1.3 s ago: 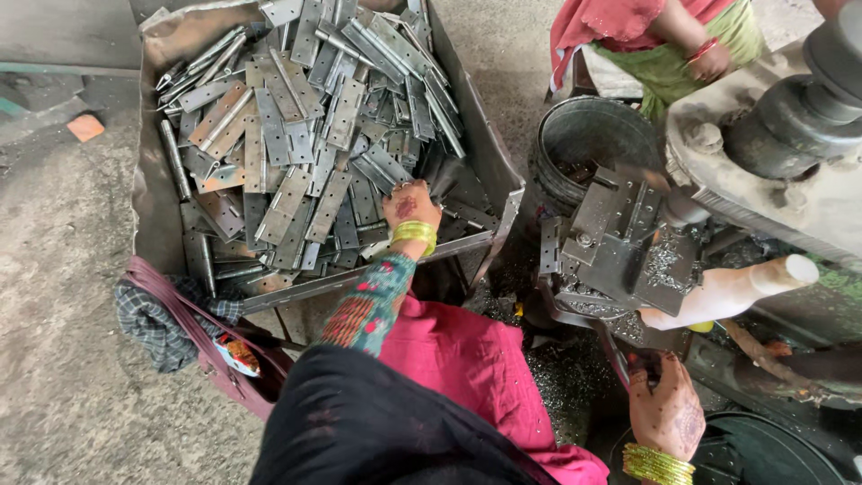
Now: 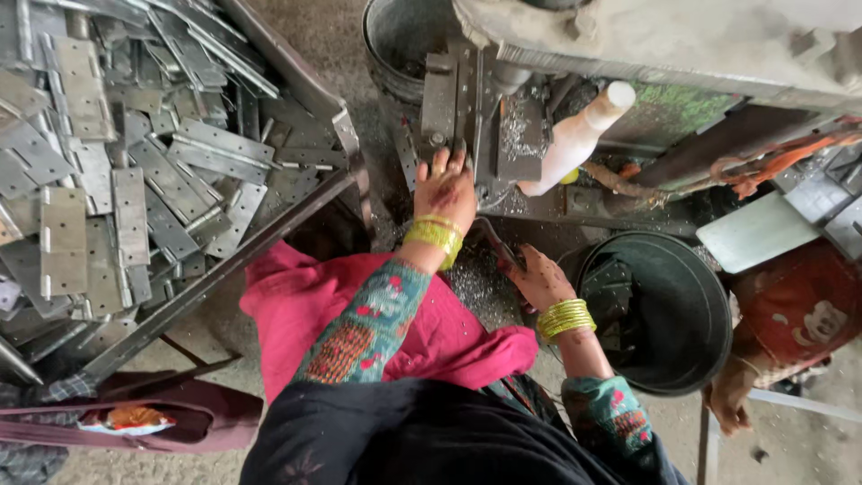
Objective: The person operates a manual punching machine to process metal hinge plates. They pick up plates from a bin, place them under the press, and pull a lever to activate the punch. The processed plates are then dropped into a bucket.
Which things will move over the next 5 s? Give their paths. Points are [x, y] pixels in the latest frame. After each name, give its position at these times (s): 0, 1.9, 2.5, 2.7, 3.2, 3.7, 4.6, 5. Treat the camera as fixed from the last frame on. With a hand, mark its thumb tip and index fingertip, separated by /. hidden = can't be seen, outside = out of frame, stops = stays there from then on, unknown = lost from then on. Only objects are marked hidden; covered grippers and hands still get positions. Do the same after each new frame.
bent metal press lever: [500, 247] [485, 261] [481, 264] [488, 261] [494, 249] [496, 240] [494, 260] [493, 262]
steel hinge: [455, 145] [451, 100] [450, 89] [454, 91] [489, 122] [465, 132] [463, 111] [461, 99]
left hand: [464, 183]/[466, 168] [451, 130]/[441, 126] [459, 126]/[454, 108] [457, 136]/[455, 117] [484, 168]/[495, 148] [465, 175]/[459, 148] [462, 158]/[460, 146] [459, 141]/[457, 123]
right hand: [506, 267]/[516, 258] [491, 284]/[503, 287] [491, 288]/[502, 287] [491, 290]/[507, 279] [510, 238]/[533, 216] [501, 255]/[523, 233] [499, 284]/[507, 282] [497, 283]/[508, 284]

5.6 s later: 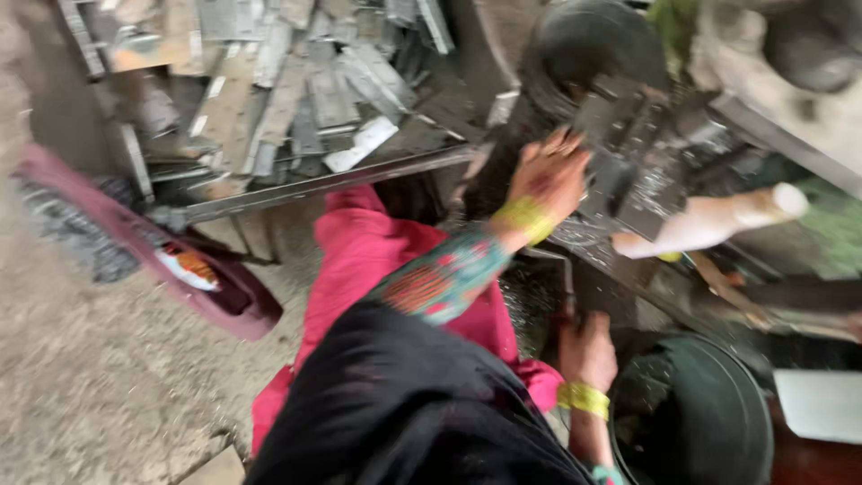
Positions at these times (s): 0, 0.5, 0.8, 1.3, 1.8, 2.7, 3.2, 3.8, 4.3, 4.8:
bent metal press lever: [568, 287] [588, 291] [593, 298] [581, 279] [558, 294] [562, 296] [563, 285] [588, 283] [579, 282] [555, 297]
steel hinge: [376, 78] [376, 43] [469, 151] [601, 170] [601, 164] [626, 154] [616, 130] [594, 190] [616, 172] [616, 151]
left hand: [572, 172]/[582, 158] [396, 86]/[401, 84] [440, 141]/[460, 128] [575, 214]/[580, 198] [584, 198]/[589, 181] [576, 154]/[580, 130] [592, 165]/[594, 141] [576, 219]/[589, 202] [589, 216]/[589, 200] [593, 191]/[598, 172]
right hand: [569, 320]/[588, 318] [613, 307]/[635, 294] [613, 305]/[637, 292] [584, 300]/[614, 288] [553, 314]/[560, 320] [556, 323]/[564, 329] [552, 323]/[559, 325] [607, 290]/[649, 282] [576, 297]/[605, 290] [550, 318]/[561, 323]

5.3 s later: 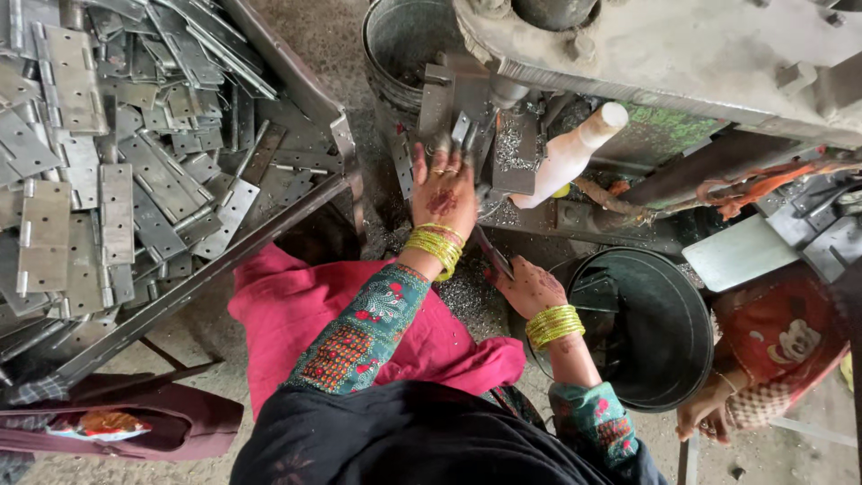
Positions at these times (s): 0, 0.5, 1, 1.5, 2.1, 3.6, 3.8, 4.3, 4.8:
bent metal press lever: [492, 253] [489, 271] [483, 265] [482, 273] [497, 265] [494, 250] [484, 272] stops
steel hinge: [463, 133] [467, 119] [459, 94] [448, 93] hidden hidden hidden hidden hidden
steel hinge: [226, 218] [226, 218] [226, 218] [226, 218] [236, 147] [455, 159] [452, 154] [458, 141] [457, 110]
left hand: [468, 188]/[462, 161] [469, 157]/[457, 141] [470, 142]/[464, 121] [420, 96]/[421, 77] [278, 140]/[261, 129] [468, 179]/[465, 172] [467, 177]/[463, 175] [462, 169]/[458, 150] [459, 148]/[458, 144]
right hand: [493, 275]/[514, 274] [488, 290]/[501, 292] [484, 287]/[501, 289] [485, 297]/[496, 294] [523, 255]/[536, 247] [501, 268]/[517, 260] [483, 288]/[495, 289] [489, 295]/[499, 291] [486, 295]/[499, 297]

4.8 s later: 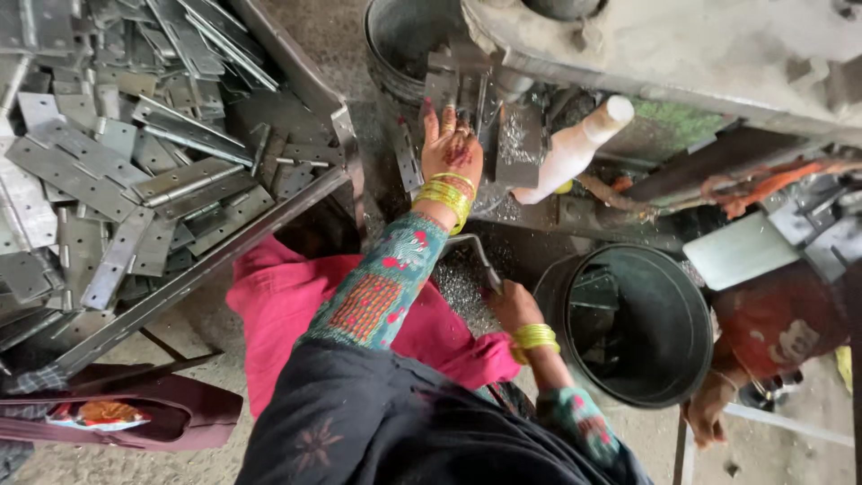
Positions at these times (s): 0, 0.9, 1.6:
bent metal press lever: [488, 268] [483, 270] [497, 253]
left hand: [466, 145]/[465, 141] [468, 118]/[464, 106] [490, 152]/[488, 142]
right hand: [489, 294]/[502, 296] [486, 293]/[499, 290] [492, 266]/[513, 249]

